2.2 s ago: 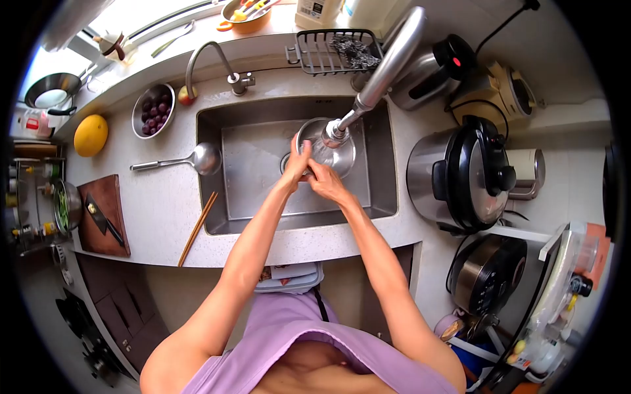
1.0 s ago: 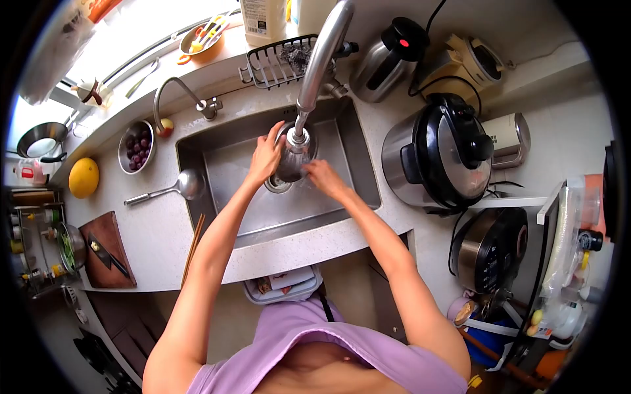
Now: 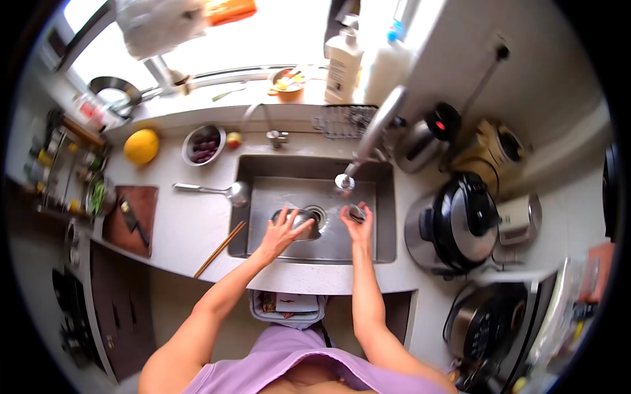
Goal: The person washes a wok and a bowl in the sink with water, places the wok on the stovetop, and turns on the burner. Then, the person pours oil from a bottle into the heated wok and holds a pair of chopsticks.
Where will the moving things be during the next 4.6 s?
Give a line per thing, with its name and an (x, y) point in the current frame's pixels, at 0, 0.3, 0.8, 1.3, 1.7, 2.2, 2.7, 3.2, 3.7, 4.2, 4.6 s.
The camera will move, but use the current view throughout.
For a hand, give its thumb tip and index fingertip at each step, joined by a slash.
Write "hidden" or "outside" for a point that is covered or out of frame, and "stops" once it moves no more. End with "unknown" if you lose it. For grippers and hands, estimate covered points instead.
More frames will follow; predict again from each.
stainless steel bowl: (297, 224) (289, 232) (276, 199) (289, 218) (304, 197) (302, 215) (302, 219) (306, 227) (298, 210) (377, 382) outside
gray scouring cloth: (356, 213) hidden hidden hidden (339, 126) stops
left hand: (293, 231)/(313, 220) (296, 235)/(309, 226) (280, 204)/(299, 194) (293, 225)/(307, 214) (288, 205)/(306, 188) (293, 215)/(314, 205) (298, 224)/(309, 217) (291, 240)/(278, 213) (237, 237)/(234, 214) (360, 348)/(365, 342) (404, 340)/(405, 341)
right hand: (367, 206)/(364, 204) (369, 207)/(363, 197) (395, 164)/(392, 179) (369, 134)/(371, 121) (389, 180)/(378, 173) (339, 240)/(342, 225) (366, 244)/(370, 234) (321, 248)/(338, 235) (323, 223)/(328, 210) outside/(386, 390) outside

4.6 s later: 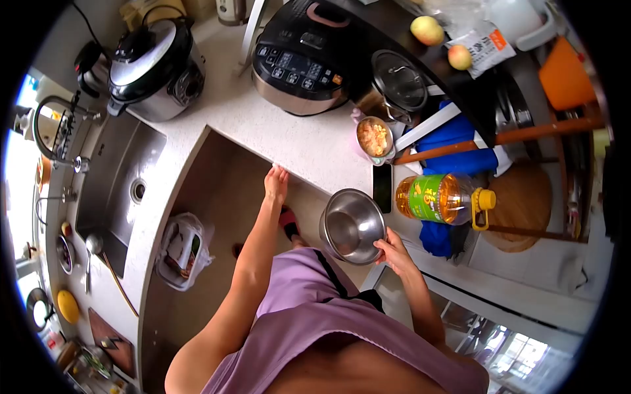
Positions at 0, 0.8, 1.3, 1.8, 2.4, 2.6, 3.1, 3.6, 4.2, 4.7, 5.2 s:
stainless steel bowl: (353, 227) (273, 169) (263, 178) (256, 181) (257, 244) (175, 290) (101, 310) (92, 289) (80, 186) (213, 183) (255, 137)
brown cabinet door: (246, 156) (207, 183) (236, 188) (236, 188) (236, 188) (216, 194) (256, 165) (261, 165) stops
left hand: (276, 163)/(280, 162) (205, 203)/(203, 203) (258, 181)/(244, 180) (251, 191)/(243, 178) (253, 261)/(258, 240) (175, 312)/(156, 295) (112, 318)/(110, 324) (107, 306)/(99, 306) (80, 218)/(81, 186) (205, 211)/(179, 192) (230, 150)/(227, 143)
right hand: (375, 242)/(374, 231) (281, 173)/(274, 179) (276, 185)/(277, 185) (279, 154)/(280, 147) (255, 187)/(252, 182) (208, 227)/(199, 226) (296, 196)/(292, 188) (259, 192)/(251, 181) (219, 228)/(214, 226) (240, 194)/(244, 183) (278, 152)/(293, 136)

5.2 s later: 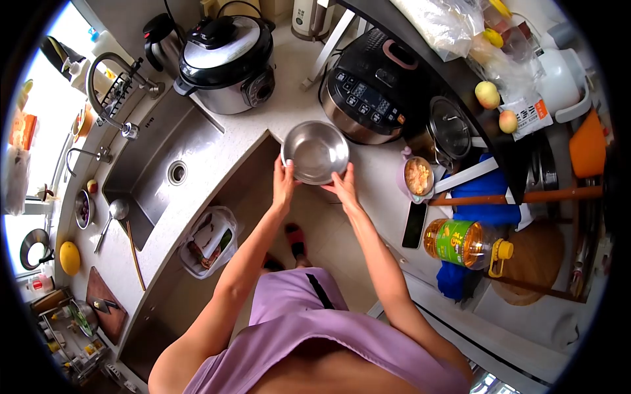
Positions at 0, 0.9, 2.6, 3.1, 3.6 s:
stainless steel bowl: (314, 153) (292, 122) stops
left hand: (291, 160)/(286, 152) (147, 192)/(143, 177) (154, 362)/(151, 355) (148, 348)/(145, 340) (140, 343)/(137, 336)
right hand: (332, 172)/(347, 160) (158, 201)/(151, 194) (112, 233)/(114, 229) (128, 282)/(131, 281) (136, 302)/(127, 290)

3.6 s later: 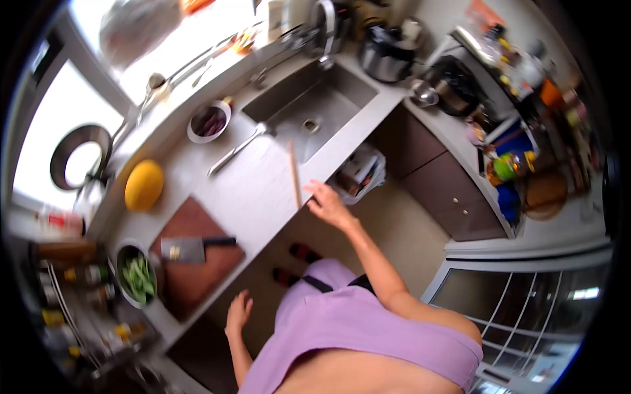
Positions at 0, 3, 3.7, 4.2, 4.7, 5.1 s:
pair of wooden chopsticks: (295, 173) hidden hidden hidden (297, 198) (293, 177)
left hand: (251, 301)/(246, 292) outside outside outside outside outside
right hand: (312, 203)/(308, 185) (303, 248)/(304, 241) (303, 254)/(299, 245) (269, 256)/(260, 254) (296, 213)/(296, 207) (291, 184)/(286, 178)

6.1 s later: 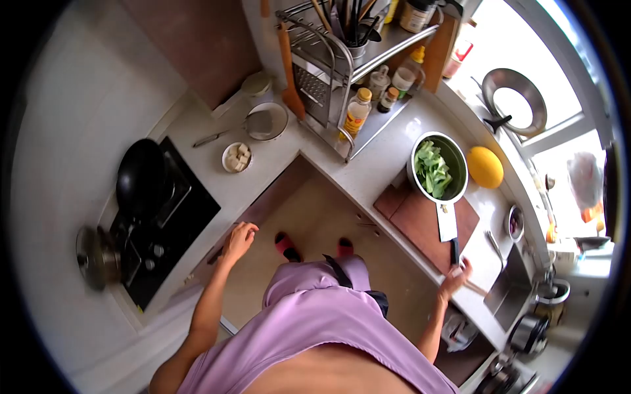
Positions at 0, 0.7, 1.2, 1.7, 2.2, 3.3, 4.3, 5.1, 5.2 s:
small oil bottle with yellow label: (356, 114) (356, 114) (356, 114) (388, 136) (279, 185) (164, 156) (161, 156) (146, 159) (145, 157)
left hand: (253, 233)/(255, 229) (320, 234)/(325, 229) (371, 196)/(377, 183) (393, 153)/(360, 140) (273, 215)/(241, 205) (166, 306)/(160, 302) (169, 307)/(163, 303) stops
right hand: (456, 265)/(464, 257) (360, 95)/(369, 91) (385, 100)/(388, 98) (406, 117)/(399, 120) (271, 221)/(266, 175) (145, 190)/(140, 167) (146, 189)/(145, 164) (134, 190)/(135, 167) (134, 187)/(135, 165)

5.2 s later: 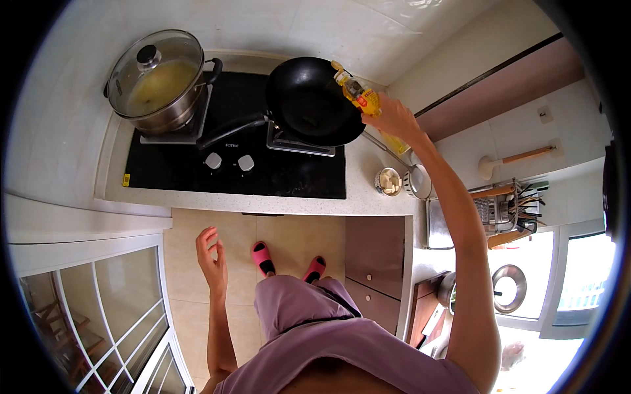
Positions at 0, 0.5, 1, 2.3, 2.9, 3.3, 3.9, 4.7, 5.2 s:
small oil bottle with yellow label: (371, 105) (378, 101) (389, 110) (471, 248) (458, 233) stops
pair of wooden chopsticks: hidden hidden hidden (408, 377) (408, 377) (408, 377) (402, 377) (448, 342) (453, 288)
left hand: (218, 242)/(213, 229) (217, 241)/(212, 228) (223, 237)/(219, 224) (366, 265)/(369, 257) (388, 286)/(391, 278) (405, 281)/(410, 276) (417, 290)/(421, 288) (445, 311)/(446, 305) (455, 279)/(455, 287)
right hand: (363, 118)/(378, 106) (370, 112)/(385, 101) (381, 121)/(394, 109) (464, 247)/(474, 247) (450, 237)/(466, 238) (436, 305)/(444, 298) (405, 372)/(399, 381) (454, 340)/(450, 335) (447, 312)/(454, 300)

